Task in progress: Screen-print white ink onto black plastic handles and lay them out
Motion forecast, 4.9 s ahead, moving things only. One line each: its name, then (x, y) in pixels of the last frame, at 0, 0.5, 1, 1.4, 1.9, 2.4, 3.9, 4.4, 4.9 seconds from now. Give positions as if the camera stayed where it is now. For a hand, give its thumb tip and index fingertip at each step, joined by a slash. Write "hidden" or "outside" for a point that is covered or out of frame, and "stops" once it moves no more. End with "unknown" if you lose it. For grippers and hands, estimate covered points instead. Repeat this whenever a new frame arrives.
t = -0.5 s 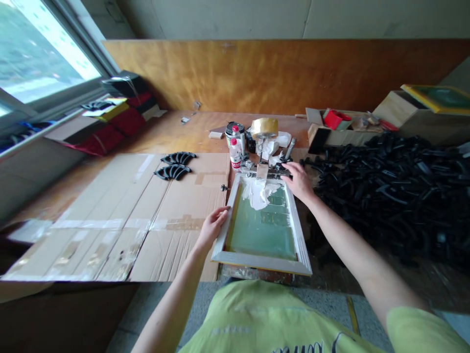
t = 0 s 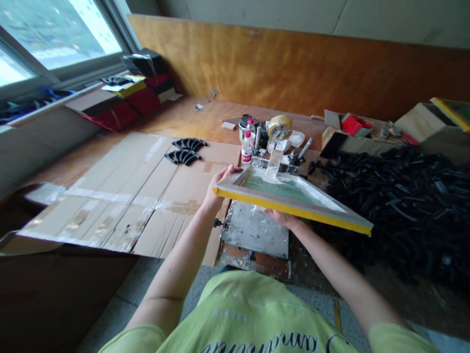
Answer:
yellow-edged printing screen frame: (283, 194) (275, 207) (265, 219) (265, 218) (263, 219) (285, 179) (269, 209) (264, 215) (264, 217)
small wooden squeegee: (275, 160) (275, 160) (272, 180) (269, 201) (272, 176) (280, 159) (280, 159) (267, 196) (270, 195)
black plastic handle: hidden hidden hidden hidden hidden (274, 200) hidden (215, 222) (215, 222)
left hand: (233, 166)/(242, 173) (234, 180)/(240, 185) (238, 209)/(235, 202) (237, 210)/(236, 204) (238, 208)/(236, 201) (234, 161)/(240, 162) (230, 184)/(238, 185) (236, 211)/(234, 204) (237, 210)/(235, 204)
right hand: (265, 209)/(265, 198) (313, 187)/(309, 182) (274, 184)/(272, 182) (273, 203)/(271, 205) (269, 186)/(265, 175) (286, 203)/(284, 196) unknown

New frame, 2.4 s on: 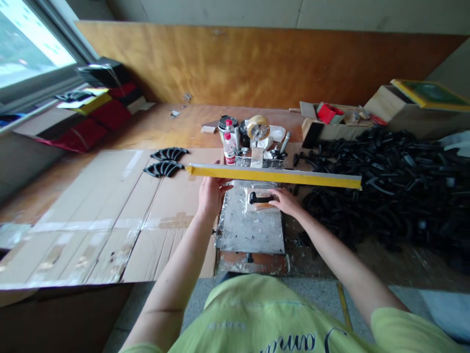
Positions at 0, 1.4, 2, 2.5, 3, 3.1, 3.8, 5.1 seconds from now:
yellow-edged printing screen frame: (270, 175) (260, 207) (257, 213) (257, 215) (270, 168) (267, 170) (255, 167) (257, 215)
small wooden squeegee: (257, 156) (257, 156) (252, 196) (256, 195) (258, 154) (258, 154) (258, 154) (254, 189)
black plastic handle: (261, 198) hidden (205, 231) stops
black plastic handle: hidden hidden hidden hidden (261, 199) (261, 198) (190, 236) (191, 236)
left hand: (212, 167)/(220, 166) (212, 191)/(223, 190) (226, 216)/(224, 209) (226, 215)/(224, 208) (209, 166)/(221, 167) (218, 173)/(226, 173) (195, 239)/(196, 254) (226, 218)/(224, 212)

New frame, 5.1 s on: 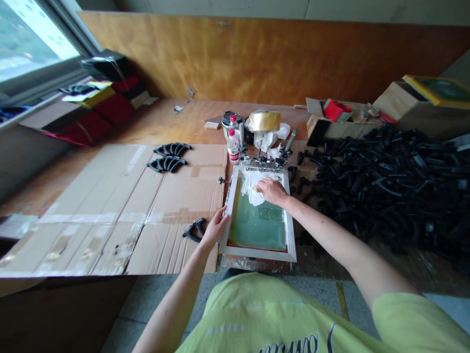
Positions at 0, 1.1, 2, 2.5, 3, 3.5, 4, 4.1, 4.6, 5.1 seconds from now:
yellow-edged printing screen frame: (259, 213) (276, 165) (268, 171) (270, 166) (265, 189) (259, 213) (261, 214) (265, 205) (283, 169) (283, 169)
small wooden squeegee: (258, 187) (265, 152) (265, 152) (265, 152) (265, 152) (260, 192) (271, 158) stops
black plastic handle: hidden (264, 197) (183, 241) stops
black plastic handle: hidden hidden (308, 192) (260, 198) hidden hidden hidden hidden (257, 197) (177, 263)
left hand: (229, 215)/(227, 209) (212, 163)/(225, 160) (188, 243)/(192, 255) (213, 160)/(226, 162) unknown
right hand: (262, 189)/(259, 191) (279, 192)/(278, 187) (304, 195)/(303, 192) (264, 201)/(259, 198) (267, 172)/(266, 160) (264, 195)/(263, 198) (264, 169)/(263, 155) (288, 157)/(288, 150) (259, 209)/(260, 207) (295, 184)/(296, 187)

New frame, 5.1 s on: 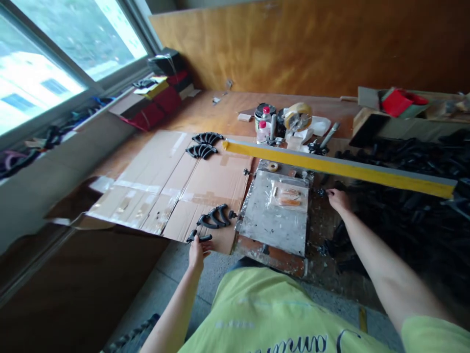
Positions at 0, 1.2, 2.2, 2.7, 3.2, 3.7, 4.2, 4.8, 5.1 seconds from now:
yellow-edged printing screen frame: (319, 165) hidden (280, 212) (306, 166) (324, 162) stops
small wooden squeegee: (304, 150) (304, 150) (289, 168) (295, 148) stops
black plastic handle: (200, 237) (200, 227) (200, 227) (200, 227) (200, 227) hidden hidden hidden hidden
black plastic handle: (325, 192) hidden hidden (288, 195) (234, 222) hidden hidden hidden hidden
bunch of black plastic handles: hidden hidden hidden hidden hidden (207, 220) (207, 215) (197, 189) (193, 166)
right hand: (327, 187)/(327, 190) (305, 170)/(307, 156) (288, 175)/(286, 163) (301, 194)/(301, 188) (244, 229)/(240, 221) (217, 225)/(221, 221) (216, 215)/(219, 212) (202, 195)/(207, 194) (194, 173)/(199, 170)

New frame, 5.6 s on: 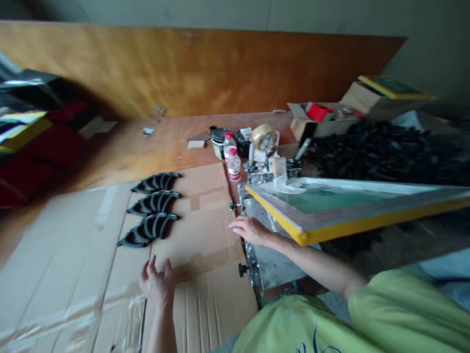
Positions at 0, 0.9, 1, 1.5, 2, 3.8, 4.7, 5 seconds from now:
yellow-edged printing screen frame: (338, 203) (338, 203) (338, 203) (309, 241) (290, 235) (269, 182) (299, 235) (289, 233)
small wooden squeegee: (279, 168) (279, 168) (279, 168) (279, 168) (291, 219) (323, 183) (323, 183) (301, 200)
black plastic handle: hidden (295, 215) (291, 218) hidden hidden (236, 279) (237, 282) (238, 283)
left hand: (167, 258)/(155, 255) (266, 231)/(253, 223) (267, 217)/(253, 209) (274, 246)/(266, 237) (267, 250)/(254, 239) (243, 273)/(240, 291) (274, 249)/(268, 237) (270, 253)/(256, 240)
right hand: (236, 230)/(231, 227) (301, 218)/(292, 216) (295, 219)/(287, 218) (314, 186)/(308, 175) (298, 216)/(293, 218) (351, 222)/(344, 219) (315, 201)/(308, 197) (285, 199)/(281, 197)

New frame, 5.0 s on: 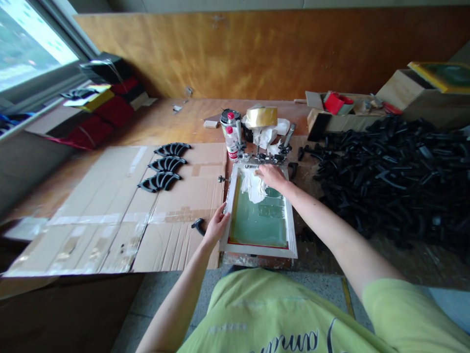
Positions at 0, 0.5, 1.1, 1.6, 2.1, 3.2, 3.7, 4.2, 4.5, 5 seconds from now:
yellow-edged printing screen frame: (259, 209) (260, 209) (272, 179) (284, 161) stops
small wooden squeegee: (259, 173) (258, 193) (260, 148) (260, 148) (260, 148) (260, 148) (260, 148) (260, 148) (260, 148) hidden
black plastic handle: hidden hidden (264, 196) (243, 220) (201, 226) hidden hidden hidden (240, 225) (238, 226)
black plastic handle: hidden hidden hidden hidden (308, 225) hidden hidden hidden (263, 193) (263, 193)
white wiping cloth: hidden hidden hidden hidden hidden hidden (279, 148) (301, 170) (256, 217) (251, 225)
left hand: (230, 213)/(227, 204) (230, 213)/(227, 205) (205, 169)/(220, 166) (238, 218)/(246, 225) (207, 228)/(216, 235) unknown
right hand: (261, 177)/(258, 175) (264, 193)/(261, 195) (292, 167)/(292, 163) (258, 222)/(253, 219) (312, 227)/(308, 225) (290, 165)/(286, 165) (281, 143)/(280, 143) (301, 165)/(297, 164) (253, 215)/(252, 209) (246, 224)/(250, 224)

